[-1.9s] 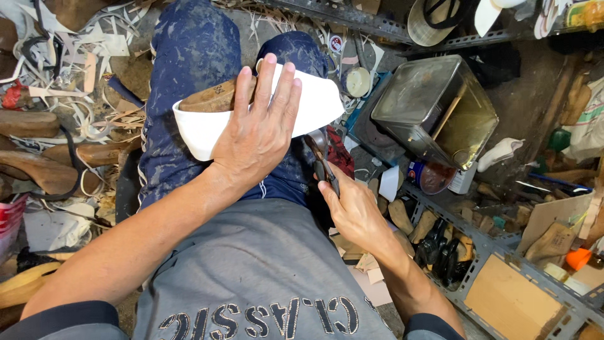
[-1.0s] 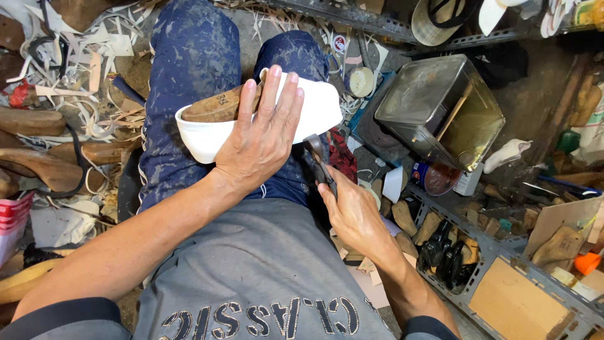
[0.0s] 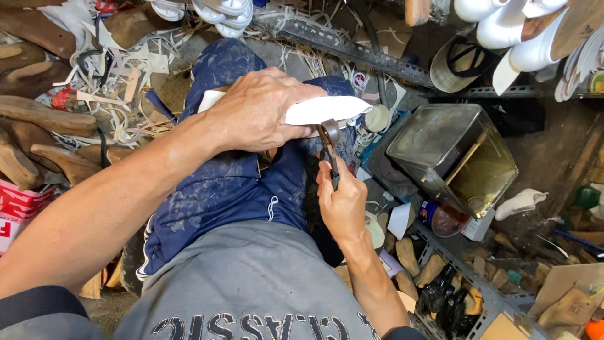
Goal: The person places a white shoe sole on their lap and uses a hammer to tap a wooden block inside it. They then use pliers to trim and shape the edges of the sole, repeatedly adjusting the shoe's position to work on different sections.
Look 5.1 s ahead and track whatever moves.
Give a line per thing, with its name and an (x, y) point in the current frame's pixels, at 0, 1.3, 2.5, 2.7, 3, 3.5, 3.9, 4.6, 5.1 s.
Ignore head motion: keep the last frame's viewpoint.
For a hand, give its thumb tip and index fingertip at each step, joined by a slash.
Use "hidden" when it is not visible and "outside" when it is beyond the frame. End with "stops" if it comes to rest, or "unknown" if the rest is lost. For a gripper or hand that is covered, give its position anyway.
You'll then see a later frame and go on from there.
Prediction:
white shoe on wooden last: (288, 110) (291, 124) (274, 135) (282, 158) (280, 165) (282, 165) (275, 139) (280, 127) (281, 156)
metal pliers with black handles: (329, 151) (347, 158) (285, 195) (290, 217) (289, 230) (290, 229) (288, 196) (284, 216) (289, 218)
left hand: (309, 138)/(326, 107) (324, 129)/(324, 108) (245, 169)/(241, 136) (252, 192)/(251, 167) (246, 206)/(254, 183) (247, 203)/(254, 182) (253, 171)/(248, 145) (249, 160)/(250, 129) (253, 193)/(256, 172)
right hand: (326, 173)/(322, 167) (337, 189)/(364, 158) (285, 223)/(278, 204) (289, 245)/(283, 237) (292, 258)/(285, 252) (290, 260)/(284, 261) (289, 225)/(285, 228) (289, 245)/(288, 232) (288, 244)/(282, 237)

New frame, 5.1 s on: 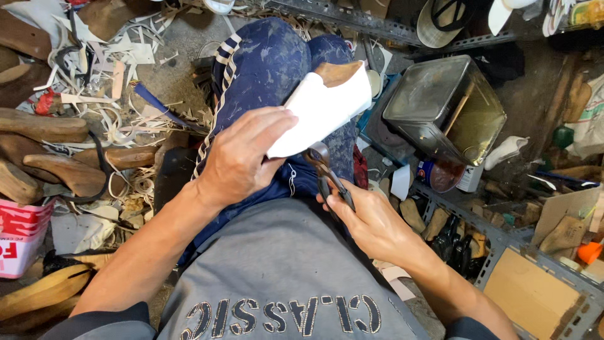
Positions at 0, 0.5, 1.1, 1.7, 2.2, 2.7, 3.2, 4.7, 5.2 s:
white shoe on wooden last: (320, 108) (313, 100) (311, 64) (291, 102) (296, 113) (296, 104) (298, 107) (301, 118) (301, 125)
metal pliers with black handles: (327, 174) (322, 153) (318, 128) (301, 147) (298, 152) (297, 149) (297, 147) (311, 153) (311, 149)
left hand: (294, 151)/(298, 127) (287, 134)/(286, 110) (285, 105)/(285, 78) (264, 122)/(264, 89) (263, 122)/(267, 97) (264, 127)/(264, 101) (267, 124)/(265, 98) (279, 123)/(269, 107) (265, 137)/(272, 108)
right hand: (333, 197)/(321, 194) (328, 180)/(330, 194) (328, 151)/(322, 164) (309, 164)/(303, 167) (304, 169)/(297, 176) (304, 170)/(302, 160) (304, 163)/(298, 153) (319, 188)/(323, 151) (309, 168)/(301, 138)

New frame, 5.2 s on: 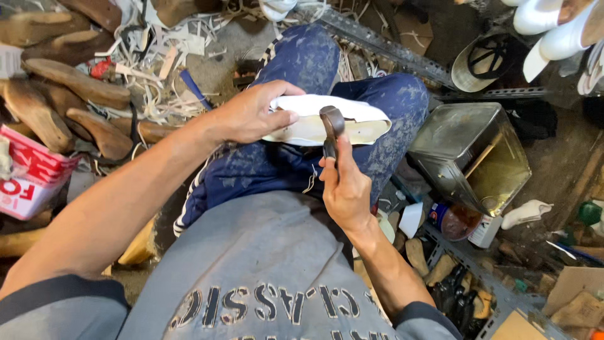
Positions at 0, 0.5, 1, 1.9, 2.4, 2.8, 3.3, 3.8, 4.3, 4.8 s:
white shoe on wooden last: (326, 118) (322, 124) (344, 93) (328, 105) (337, 80) (321, 97) (321, 104) (330, 118) (331, 117) (327, 81)
metal pliers with black handles: (331, 139) (428, 113) (432, 191) (392, 149) (393, 142) (394, 146) (389, 151) (388, 147) stops
left hand: (290, 121)/(302, 97) (283, 152)/(301, 122) (327, 123)/(352, 88) (294, 100)/(346, 99) (302, 48)/(348, 43) (281, 59)/(337, 70) (280, 58)/(343, 67) (279, 62)/(365, 93) (285, 83)/(339, 72) (308, 93)/(344, 78)
right hand: (325, 158)/(324, 126) (390, 134)/(402, 121) (375, 193)/(390, 188) (389, 146)/(377, 149) stops

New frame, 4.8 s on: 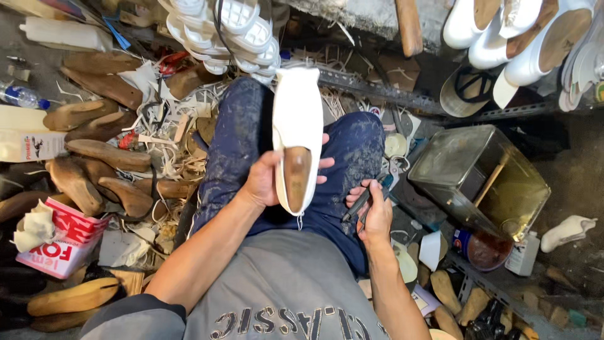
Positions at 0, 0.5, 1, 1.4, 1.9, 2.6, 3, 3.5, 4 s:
white shoe on wooden last: (297, 142) (307, 149) (312, 159) (311, 162) (312, 163) (306, 118) (314, 130) (327, 157) (328, 150)
metal pliers with black handles: (379, 185) (379, 186) (392, 162) (374, 108) (377, 113) (360, 178) (322, 198) (352, 239) (337, 225)
left hand: (279, 155)/(314, 135) (293, 168)/(318, 142) (298, 202)/(288, 147) (327, 130)/(327, 117) (327, 124)/(331, 121) (310, 142)/(303, 103) (311, 152)/(307, 119) (317, 198)/(326, 175) (317, 185)/(325, 163)
right hand: (376, 187)/(365, 188) (375, 186)/(364, 188) (359, 176)/(364, 175) (338, 135)/(349, 130) (337, 137)/(346, 130) (353, 201)/(336, 190) (328, 228)/(295, 212) (361, 263)/(336, 290) (340, 253)/(338, 270)

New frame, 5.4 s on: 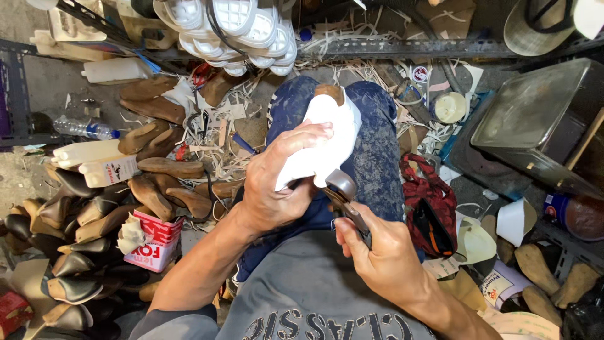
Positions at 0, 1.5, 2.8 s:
white shoe on wooden last: (321, 137) (328, 155) (318, 147)
metal pliers with black handles: (347, 206) (360, 232) (323, 216)
left hand: (318, 169)/(321, 143) (324, 191)/(330, 170) (308, 199)/(302, 169)
right hand: (343, 228)/(340, 231) (357, 259)/(346, 255) (333, 231)/(323, 215)

